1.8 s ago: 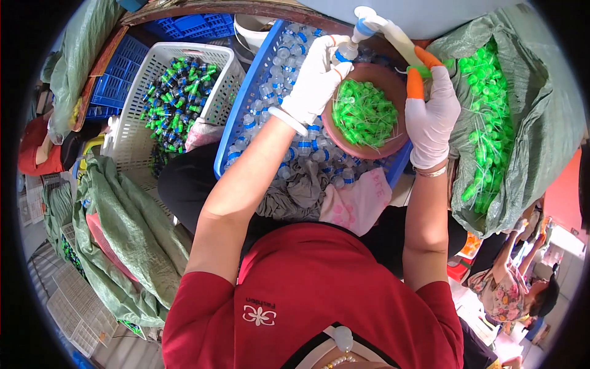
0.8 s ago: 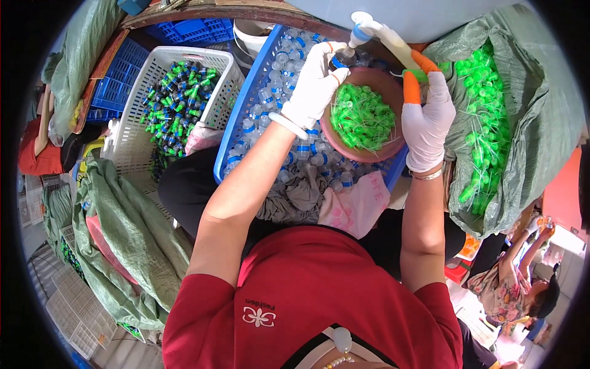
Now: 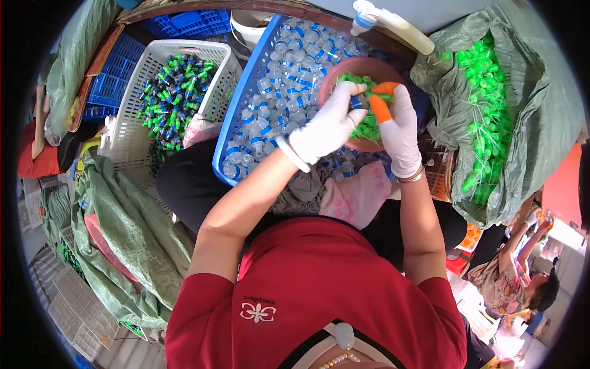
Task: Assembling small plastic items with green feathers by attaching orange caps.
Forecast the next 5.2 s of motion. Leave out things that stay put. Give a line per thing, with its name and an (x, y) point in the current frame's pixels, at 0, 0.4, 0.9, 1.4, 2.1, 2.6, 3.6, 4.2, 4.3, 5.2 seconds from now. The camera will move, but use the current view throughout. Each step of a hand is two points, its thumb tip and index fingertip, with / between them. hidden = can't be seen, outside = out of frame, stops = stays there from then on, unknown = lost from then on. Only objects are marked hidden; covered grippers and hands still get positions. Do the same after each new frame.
small clear bottle with blue label: (357, 102) (352, 125) (328, 149) hidden hidden hidden hidden hidden hidden hidden
green spray cap with tube: (382, 98) (373, 125) hidden hidden hidden hidden hidden hidden hidden hidden
small clear bottle with blue label: hidden hidden hidden hidden (341, 50) (345, 47) (348, 71) (373, 111) (367, 112) hidden
green spray cap with tube: hidden hidden hidden hidden (402, 90) (429, 75) (413, 83) (384, 106) (381, 109) hidden
left hand: (362, 113)/(366, 88) (353, 136)/(362, 112) (332, 161)/(338, 141) (301, 103)/(303, 90) (345, 62)/(343, 39) (353, 61)/(351, 37) (351, 85)/(354, 63) (373, 130)/(377, 109) (367, 129)/(371, 108) (252, 110)/(251, 90)
right hand: (373, 99)/(377, 87) (376, 125)/(376, 119) (343, 152)/(344, 143) (352, 99)/(352, 92) (382, 92)/(389, 77) (416, 64)/(416, 49) (397, 75)/(406, 55) (388, 105)/(379, 101) (381, 110)/(373, 105) (357, 125)/(359, 114)

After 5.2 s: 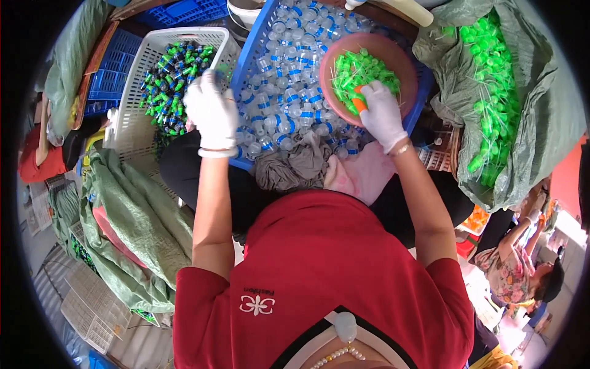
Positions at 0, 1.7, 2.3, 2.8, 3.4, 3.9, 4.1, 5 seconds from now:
small clear bottle with blue label: hidden (338, 22) (327, 33) (318, 59) (310, 89) (310, 104) hidden hidden
cream plastic tap lever: (410, 9) (394, 10) (400, 3) stops
left hand: (247, 91)/(245, 72) (340, 32)/(339, 12) (332, 44)/(329, 23) (324, 96)/(325, 78) (316, 97)/(316, 77) (311, 106)/(309, 82) (246, 72)/(230, 53) (269, 100)/(274, 84)
right hand: (358, 102)/(358, 90) (410, 38)/(411, 19) (402, 47)/(411, 25) (326, 100)/(335, 87) (349, 106)/(351, 102) (335, 111)/(331, 114) (345, 90)/(348, 81) (327, 72)/(330, 56)

